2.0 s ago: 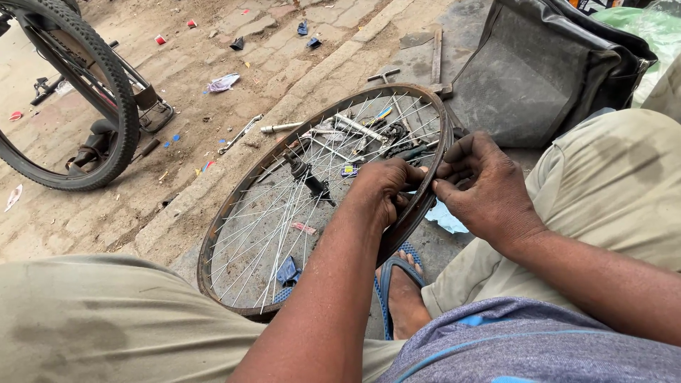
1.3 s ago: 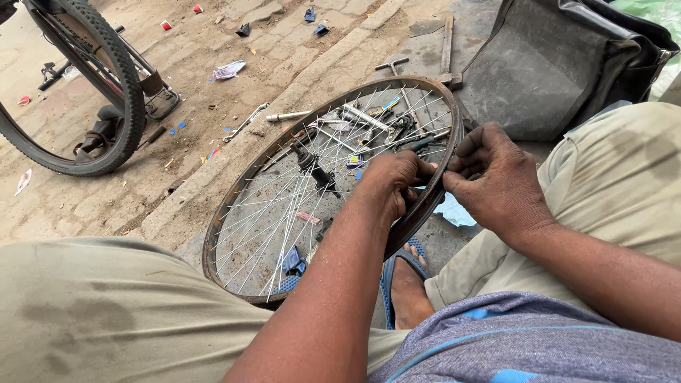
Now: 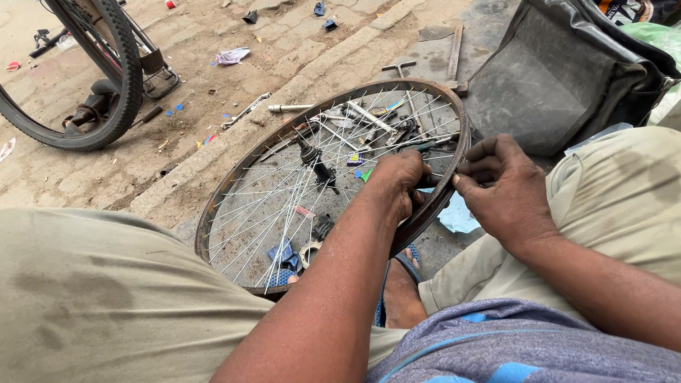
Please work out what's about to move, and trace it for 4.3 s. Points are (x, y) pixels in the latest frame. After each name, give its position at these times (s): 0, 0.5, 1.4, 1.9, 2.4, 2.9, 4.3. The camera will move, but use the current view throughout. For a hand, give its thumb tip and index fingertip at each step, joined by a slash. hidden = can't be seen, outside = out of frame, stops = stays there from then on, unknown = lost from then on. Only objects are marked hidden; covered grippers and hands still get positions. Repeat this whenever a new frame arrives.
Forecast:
left hand: (421, 160)/(427, 171) (434, 161)/(436, 168) (433, 149)/(432, 150) (436, 154)/(437, 156) (436, 155)/(435, 157) (437, 160)/(436, 162) (436, 161)/(436, 166)
right hand: (456, 179)/(473, 160) (455, 171)/(466, 154) (453, 160)/(452, 155) (453, 162)/(453, 160) (456, 162)/(461, 153) (456, 169)/(473, 151) (456, 169)/(474, 139)

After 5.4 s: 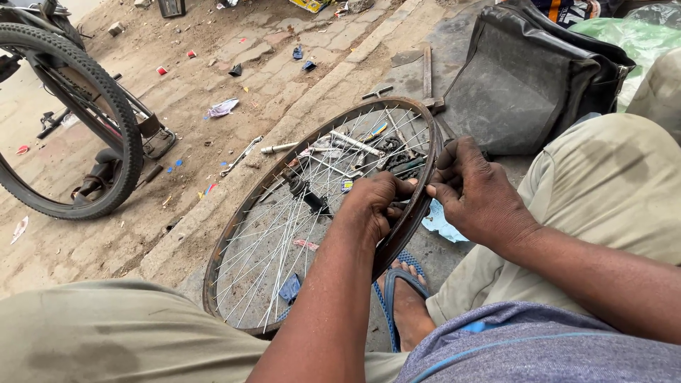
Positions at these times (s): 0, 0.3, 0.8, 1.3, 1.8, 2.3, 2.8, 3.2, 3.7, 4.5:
right hand: (432, 187)/(446, 161) (431, 186)/(446, 162) (431, 185)/(445, 164) (428, 191)/(446, 167) (427, 194)/(443, 169) (426, 192)/(442, 173) (427, 197)/(442, 174) (426, 193)/(443, 175) (424, 194)/(443, 172) (447, 169)/(459, 153)

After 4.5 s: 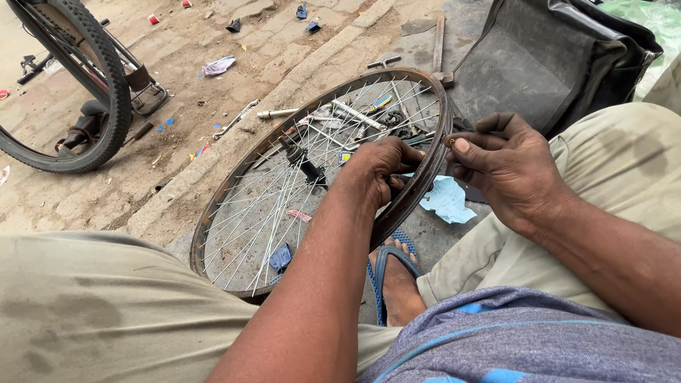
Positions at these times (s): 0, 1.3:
right hand: (464, 142)/(478, 126) (444, 158)/(465, 143)

